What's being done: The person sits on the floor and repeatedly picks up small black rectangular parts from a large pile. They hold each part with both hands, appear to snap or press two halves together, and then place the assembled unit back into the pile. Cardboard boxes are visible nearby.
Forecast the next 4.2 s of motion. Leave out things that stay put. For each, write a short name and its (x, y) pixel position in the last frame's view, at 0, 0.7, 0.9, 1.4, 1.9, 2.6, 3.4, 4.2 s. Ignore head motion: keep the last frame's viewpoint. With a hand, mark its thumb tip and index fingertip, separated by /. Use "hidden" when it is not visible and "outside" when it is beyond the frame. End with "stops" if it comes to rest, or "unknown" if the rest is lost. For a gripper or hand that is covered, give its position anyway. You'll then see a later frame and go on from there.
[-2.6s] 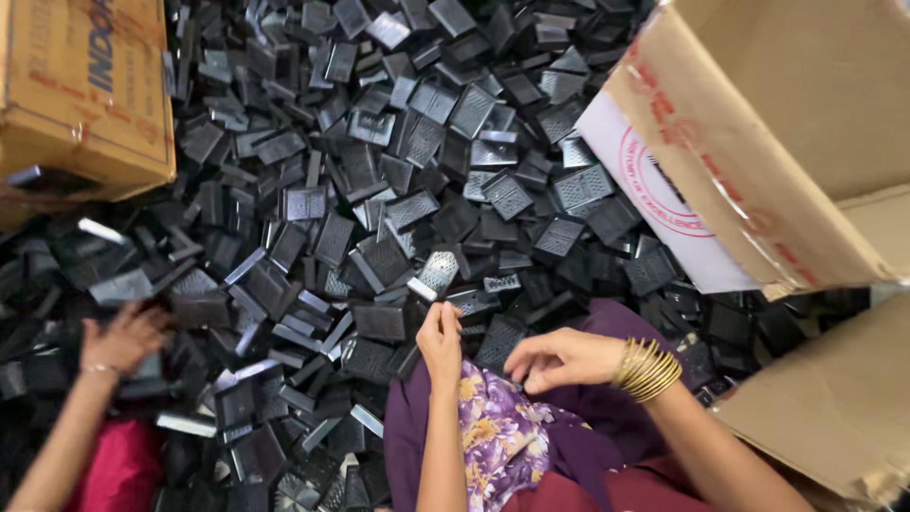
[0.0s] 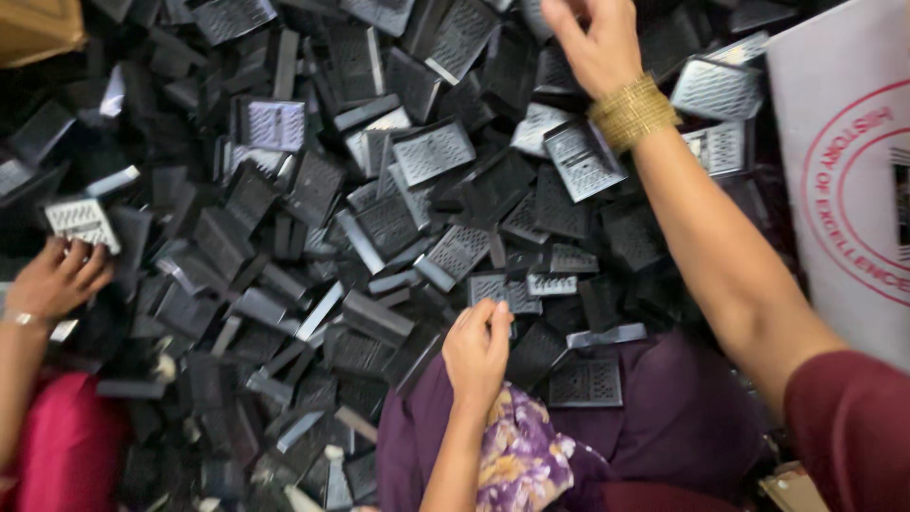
black perforated plastic case half: hidden hidden hidden hidden hidden hidden (684, 289) (638, 438)
left hand: (503, 305)/(503, 322) (529, 319)/(509, 329) (529, 326)/(510, 329) (576, 410)/(556, 373) (490, 317)/(470, 289) (543, 379)/(539, 334) (552, 432)/(538, 428) outside/(438, 452)
right hand: (547, 1)/outside (554, 333)/(552, 280) (580, 342)/(590, 318) (575, 367)/(612, 324) (666, 328)/(719, 287) (608, 351)/(604, 325) (700, 321)/(708, 297) (643, 509)/(664, 428)

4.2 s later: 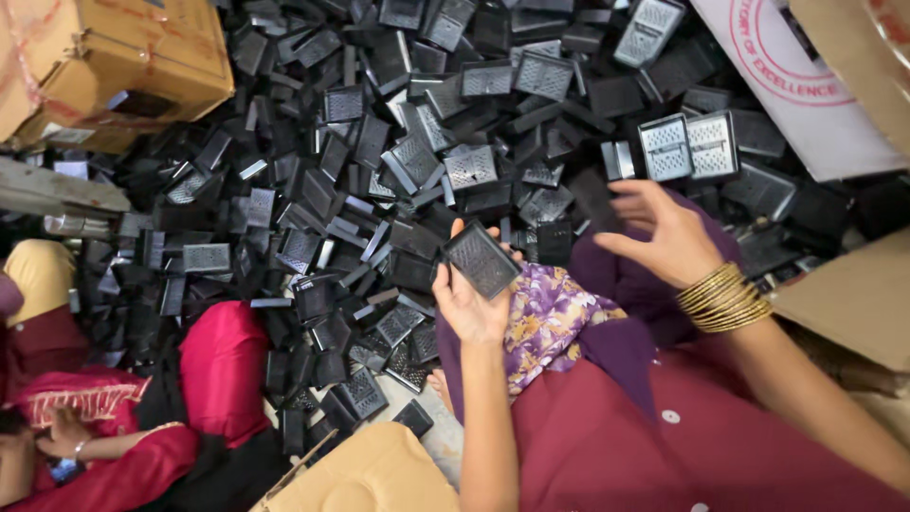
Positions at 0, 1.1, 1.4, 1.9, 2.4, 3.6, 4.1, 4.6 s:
black perforated plastic case half: (594, 199) (548, 260) (546, 261) (575, 228) (620, 206) (570, 223) (547, 244) (546, 245)
black perforated plastic case half: (481, 260) (533, 266) (534, 266) (547, 244) (414, 151) hidden hidden hidden
left hand: (441, 266)/(459, 224) (515, 253)/(525, 219) (516, 255)/(526, 221) (528, 243)/(520, 210) (422, 165)/(381, 152) (498, 240)/(509, 205) (506, 241)/(516, 207) (505, 241)/(517, 207)
right hand: (606, 246)/(614, 193) (546, 289)/(540, 224) (543, 290)/(537, 227) (573, 265)/(589, 199) (612, 236)/(638, 201) (568, 253)/(576, 202) (547, 274)/(549, 219) (545, 275)/(546, 221)

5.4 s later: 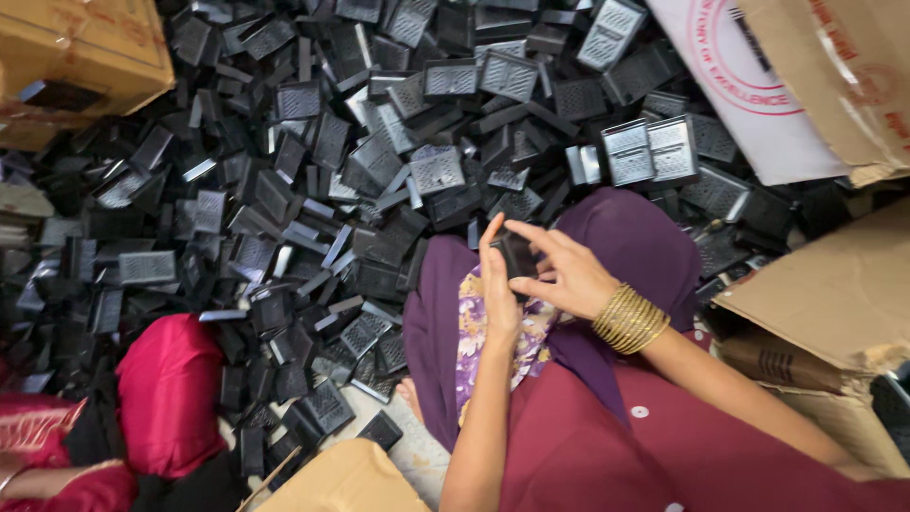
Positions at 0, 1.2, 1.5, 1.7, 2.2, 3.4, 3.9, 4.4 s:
black perforated plastic case half: (518, 256) (566, 212) (573, 220) (571, 220) (522, 227) (632, 191) (549, 231) (548, 219)
black perforated plastic case half: (505, 257) (447, 194) hidden hidden hidden hidden hidden hidden
black perforated plastic case half: hidden hidden hidden (375, 235) (480, 239) hidden hidden hidden
black perforated plastic case half: hidden hidden hidden hidden hidden (549, 156) (517, 231) (511, 230)
left hand: (487, 251)/(498, 219) (413, 160)/(372, 144) (384, 232)/(370, 246) (394, 238)/(383, 244) (455, 241)/(461, 235) (563, 171)/(549, 168) (498, 213)/(514, 194) (481, 224)/(494, 193)
right hand: (517, 288)/(515, 224) (560, 239)/(583, 182) (564, 244)/(584, 197) (564, 250)/(580, 201) (521, 263)/(527, 200) (620, 218)/(642, 187) (547, 269)/(548, 227) (548, 252)/(560, 199)

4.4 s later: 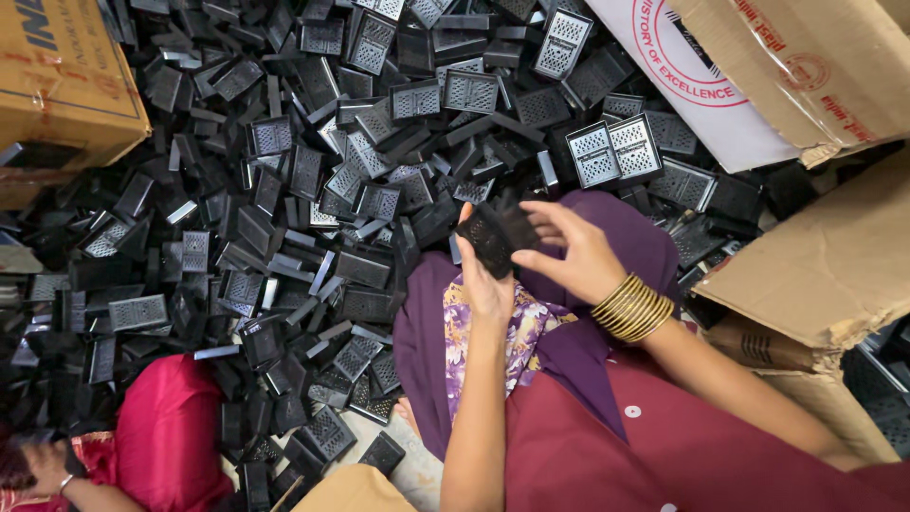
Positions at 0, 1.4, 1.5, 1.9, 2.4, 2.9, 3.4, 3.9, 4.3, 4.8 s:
black perforated plastic case half: (518, 228) (502, 239) (503, 244) (494, 275) (487, 285) (508, 278) hidden hidden hidden hidden
black perforated plastic case half: (486, 240) (493, 242) (493, 245) (493, 282) (487, 289) (507, 283) hidden hidden hidden hidden
black perforated plastic case half: hidden hidden hidden hidden hidden hidden hidden (484, 224) (466, 234) (475, 237)
left hand: (456, 238)/(467, 206) (468, 239)/(481, 210) (459, 239)/(478, 213) (422, 259)/(462, 270) (410, 282)/(450, 287) (457, 248)/(476, 267) (437, 240)/(466, 234) (525, 232)/(469, 190) (431, 224)/(443, 199) (439, 229)/(460, 203)
right hand: (521, 259)/(527, 207) (502, 273)/(505, 210) (511, 281)/(507, 217) (510, 299)/(507, 246) (512, 300)/(507, 274) (528, 303)/(539, 288) (536, 224)/(544, 200) (501, 223)/(496, 208) (542, 117)/(535, 95) (574, 236)/(585, 194)

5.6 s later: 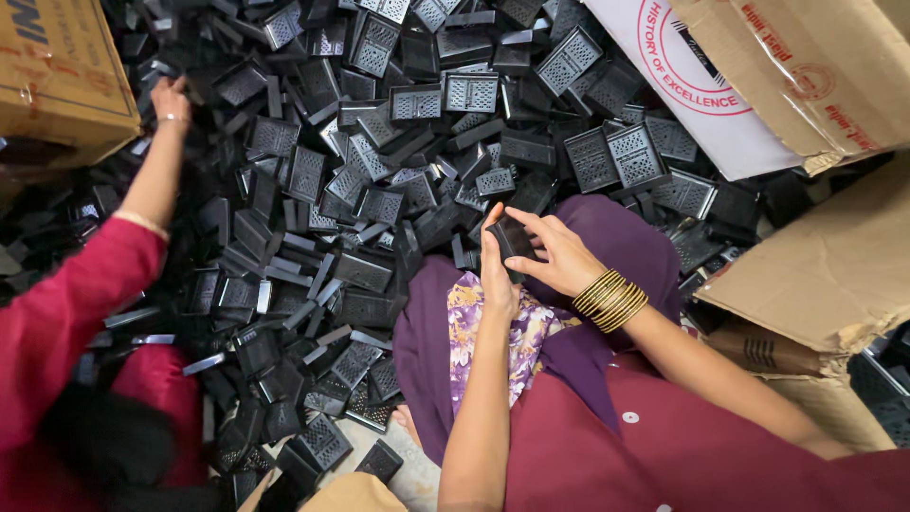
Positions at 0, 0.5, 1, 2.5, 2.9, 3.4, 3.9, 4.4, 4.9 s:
black perforated plastic case half: (505, 247) (501, 247) (509, 243) (831, 318) hidden hidden hidden hidden hidden
black perforated plastic case half: (516, 242) (511, 241) (515, 243) (840, 317) hidden hidden hidden hidden hidden
black perforated plastic case half: hidden hidden hidden hidden hidden hidden (630, 146) (500, 221) (479, 225)
left hand: (484, 233)/(498, 207) (479, 235)/(494, 209) (481, 235)/(494, 210) (419, 271)/(459, 243) (429, 253)/(459, 242) (441, 243)/(468, 241) (500, 224)/(515, 223) (478, 217)/(500, 202) (444, 219)/(466, 192)
right hand: (511, 267)/(512, 209) (509, 269)/(506, 214) (507, 269)/(501, 216) (677, 310)/(650, 296) (624, 199)/(613, 191) (614, 169)/(645, 144) (624, 156)/(645, 146) (515, 187)/(519, 187) (524, 102)/(517, 95)

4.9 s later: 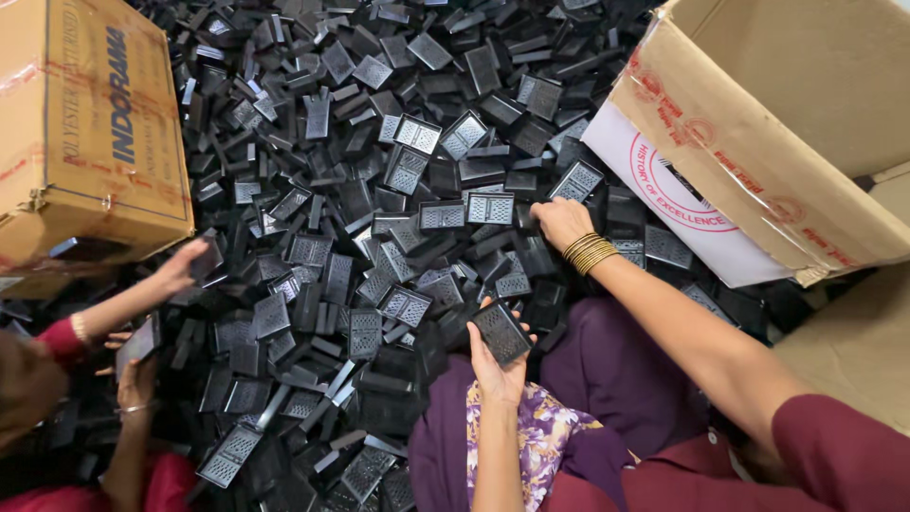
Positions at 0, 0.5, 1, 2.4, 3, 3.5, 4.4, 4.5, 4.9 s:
black perforated plastic case half: (500, 331) (502, 338) (499, 340) (513, 344) (516, 341) (517, 344) (526, 383) (512, 387) (530, 386)
black perforated plastic case half: hidden (532, 215) (569, 223) (525, 339) (524, 339) (526, 342) (528, 378) (513, 381) (531, 381)
left hand: (467, 325)/(487, 299) (469, 327)/(492, 305) (465, 329)/(490, 306) (494, 333)/(505, 311) (495, 331)/(508, 312) (499, 333)/(511, 313) (469, 346)/(500, 371) (452, 357)/(488, 379) (454, 355)/(500, 365)
right hand: (539, 219)/(532, 214) (537, 233)/(528, 195) (586, 216)/(585, 204) (523, 372)/(520, 307) (520, 360)/(516, 312) (524, 362)/(520, 315) (540, 402)/(524, 358) (535, 410)/(526, 378) (556, 412)/(557, 391)

